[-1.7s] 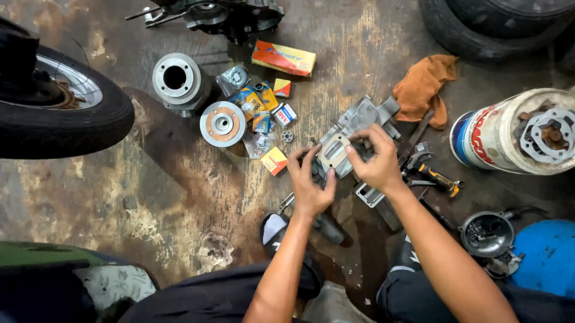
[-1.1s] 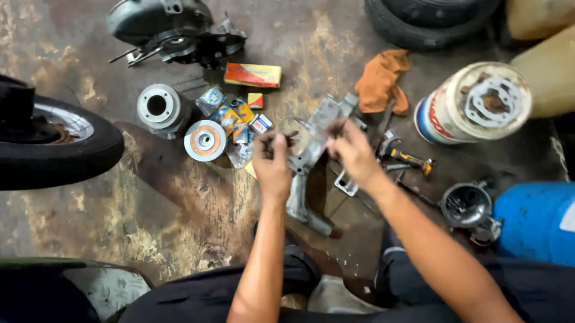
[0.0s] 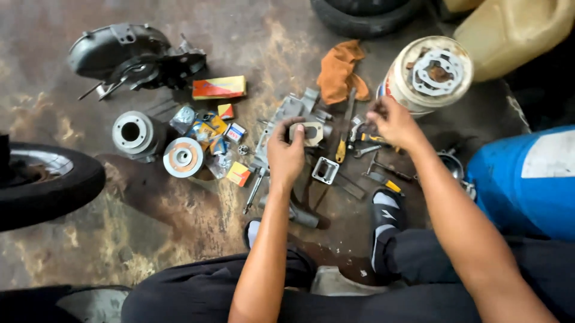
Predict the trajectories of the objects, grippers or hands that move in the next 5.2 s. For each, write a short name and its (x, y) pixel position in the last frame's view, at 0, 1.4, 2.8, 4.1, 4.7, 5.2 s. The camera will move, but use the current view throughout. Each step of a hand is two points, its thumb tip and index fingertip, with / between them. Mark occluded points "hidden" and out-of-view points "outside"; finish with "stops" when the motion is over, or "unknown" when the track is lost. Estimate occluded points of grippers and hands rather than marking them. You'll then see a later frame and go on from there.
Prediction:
beige paper gasket: (307, 134) (248, 141) (252, 142) (254, 142) stops
left hand: (299, 130)/(302, 121) (238, 137)/(238, 130) (241, 138)/(242, 131) (244, 138)/(244, 131) (246, 137)/(246, 130) (248, 137)/(249, 131)
right hand: (366, 117)/(370, 112) (283, 174)/(283, 166) (287, 167)/(286, 167) (285, 156)/(282, 173) (282, 160)/(280, 179) (281, 160)/(280, 174)

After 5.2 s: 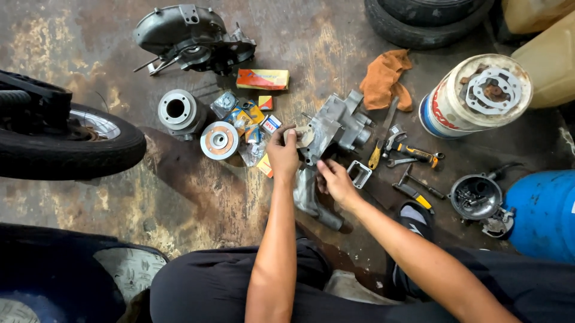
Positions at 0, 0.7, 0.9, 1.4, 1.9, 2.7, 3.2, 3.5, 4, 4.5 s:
beige paper gasket: (302, 136) (307, 134) (352, 117) (538, 137) outside outside outside outside outside (563, 282)
left hand: (293, 133)/(294, 126) (297, 128)/(298, 121) (339, 111)/(342, 101) (553, 128)/(554, 110) outside outside outside outside outside outside
right hand: (320, 160)/(317, 174) (333, 152)/(322, 184) (372, 147)/(381, 156) outside outside outside outside outside outside outside

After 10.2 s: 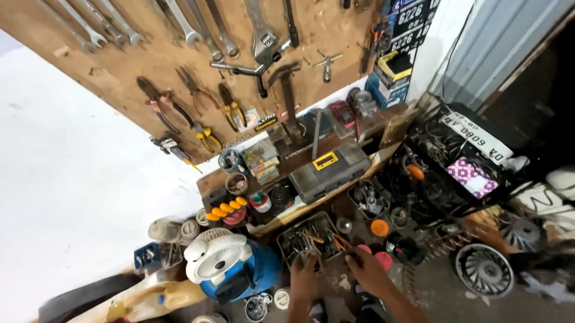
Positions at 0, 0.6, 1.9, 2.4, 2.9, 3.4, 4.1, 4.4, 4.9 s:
beige paper gasket: (312, 259) (307, 272) (382, 38) (385, 56) (379, 99) (326, 270) outside outside outside
scissors with black and green handles: hidden hidden outside outside outside (372, 150) outside outside outside
left hand: (313, 256)/(316, 255) (307, 270)/(313, 267) (387, 30)/(386, 34) (388, 43)/(390, 48) (384, 97)/(382, 95) (330, 266)/(327, 267) outside outside outside
right hand: (350, 260)/(346, 255) (347, 280)/(343, 274) outside outside (428, 9)/outside (367, 169)/(365, 170) outside outside outside

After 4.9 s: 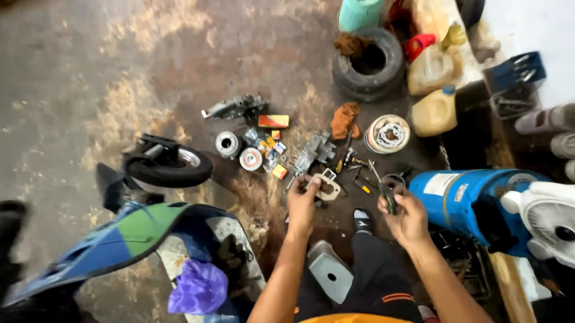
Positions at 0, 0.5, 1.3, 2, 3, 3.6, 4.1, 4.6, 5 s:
beige paper gasket: (324, 188) (318, 159) (321, 179) (336, 201) (329, 193) (329, 191) (321, 176) (311, 160) (310, 160)
scissors with black and green handles: (384, 188) (355, 146) (347, 181) (358, 204) (344, 201) (344, 196) (339, 178) (318, 161) (315, 158)
left hand: (320, 182)/(317, 183) (311, 157)/(312, 155) (317, 178)/(315, 172) (334, 198)/(332, 195) (330, 193)/(326, 188) (331, 192)/(325, 185) (317, 180)/(316, 177) (309, 164)/(306, 163) (308, 164)/(304, 163)
right hand: (398, 200)/(397, 196) (359, 159)/(354, 140) (347, 191)/(344, 177) (354, 214)/(355, 201) (345, 214)/(342, 201) (345, 209)/(344, 195) (336, 189)/(337, 177) (317, 171)/(315, 156) (317, 168)/(312, 155)

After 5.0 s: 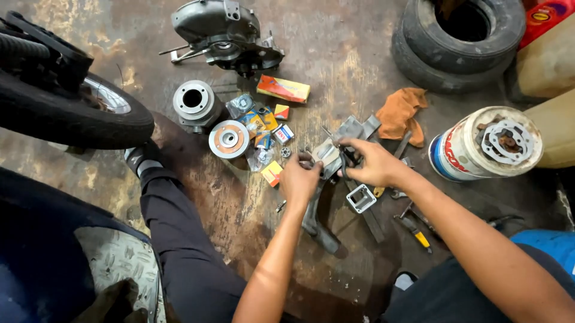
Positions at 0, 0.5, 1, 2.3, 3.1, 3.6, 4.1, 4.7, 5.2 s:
beige paper gasket: (327, 153) (323, 150) (324, 152) (324, 155) (326, 211) (327, 226) (319, 226) stops
scissors with black and green handles: (341, 151) (336, 150) (337, 151) (336, 153) (365, 238) (365, 254) (357, 251) stops
left hand: (319, 164)/(310, 160) (317, 163)/(309, 154) (315, 162)/(310, 153) (316, 165)/(309, 157) (335, 209)/(325, 203) (340, 229)/(331, 223) (329, 226)/(323, 221) (331, 226)/(325, 225) (329, 226)/(324, 229)
right hand: (342, 173)/(335, 142) (339, 178)/(334, 145) (340, 178)/(334, 144) (339, 177)/(333, 143) (369, 283)/(353, 224) (370, 299)/(361, 248) (367, 299)/(358, 254) (364, 294)/(357, 253) (361, 295)/(353, 254)

